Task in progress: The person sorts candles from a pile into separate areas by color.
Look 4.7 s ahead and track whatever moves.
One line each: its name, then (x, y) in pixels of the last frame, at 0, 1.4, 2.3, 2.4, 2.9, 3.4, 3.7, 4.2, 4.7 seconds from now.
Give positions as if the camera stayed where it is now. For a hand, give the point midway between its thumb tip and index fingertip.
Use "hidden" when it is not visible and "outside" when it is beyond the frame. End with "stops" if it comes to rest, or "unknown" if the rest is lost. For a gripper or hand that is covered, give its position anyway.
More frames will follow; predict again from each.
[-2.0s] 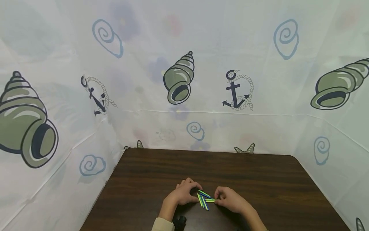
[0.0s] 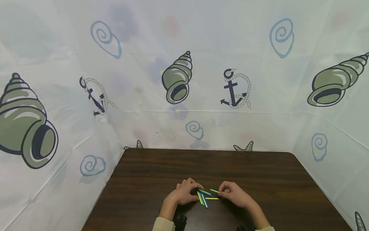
green candle: (216, 191) (216, 176) stops
right hand: (214, 193) (214, 177) (214, 176) (214, 176) (214, 175) (214, 176) (211, 183) (209, 197) (208, 198)

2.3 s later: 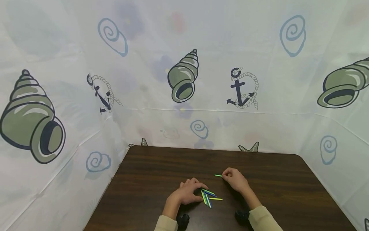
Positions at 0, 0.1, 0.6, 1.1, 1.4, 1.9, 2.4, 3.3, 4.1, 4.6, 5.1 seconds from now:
right hand: (218, 176) (218, 176) (218, 175) (218, 176) (215, 183) (212, 197) stops

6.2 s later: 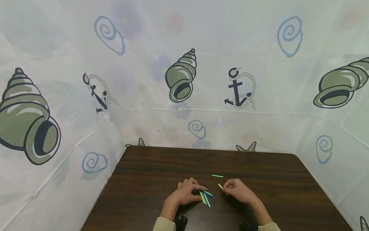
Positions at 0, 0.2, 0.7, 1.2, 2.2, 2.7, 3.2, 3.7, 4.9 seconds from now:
yellow candle: (222, 188) (226, 187) (231, 185) (234, 183) stops
right hand: (218, 190) (221, 190) (227, 187) (230, 185) (231, 184) (231, 184) (232, 181) (216, 185) (204, 194)

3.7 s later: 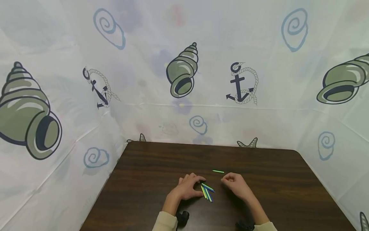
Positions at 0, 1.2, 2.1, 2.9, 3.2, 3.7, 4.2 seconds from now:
green candle: (208, 187) (207, 186) (207, 186) (213, 179) (214, 176) (217, 171) (218, 169)
right hand: (217, 180) (205, 189) (205, 189) (212, 183) (213, 178) (217, 173) (218, 172)

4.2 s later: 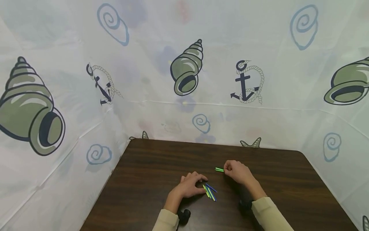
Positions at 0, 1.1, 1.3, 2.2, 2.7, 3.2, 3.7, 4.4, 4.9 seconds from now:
blue candle: (212, 188) (212, 188) (212, 188) (212, 188) (212, 188) (211, 187) (210, 187) (213, 186) (222, 185)
right hand: (220, 171) (219, 170) (219, 169) (218, 168) (213, 180) (209, 187) (209, 189) (211, 189) (220, 189)

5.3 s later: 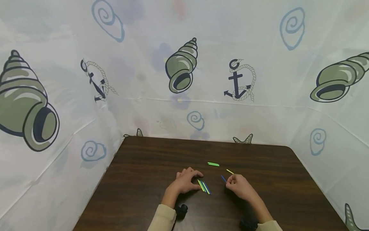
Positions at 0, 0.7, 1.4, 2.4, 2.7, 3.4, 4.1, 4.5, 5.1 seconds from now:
blue candle: (224, 180) (238, 183) (246, 186) stops
right hand: (222, 184) (236, 188) (244, 191) (241, 182) (228, 180) (206, 185) (204, 186) stops

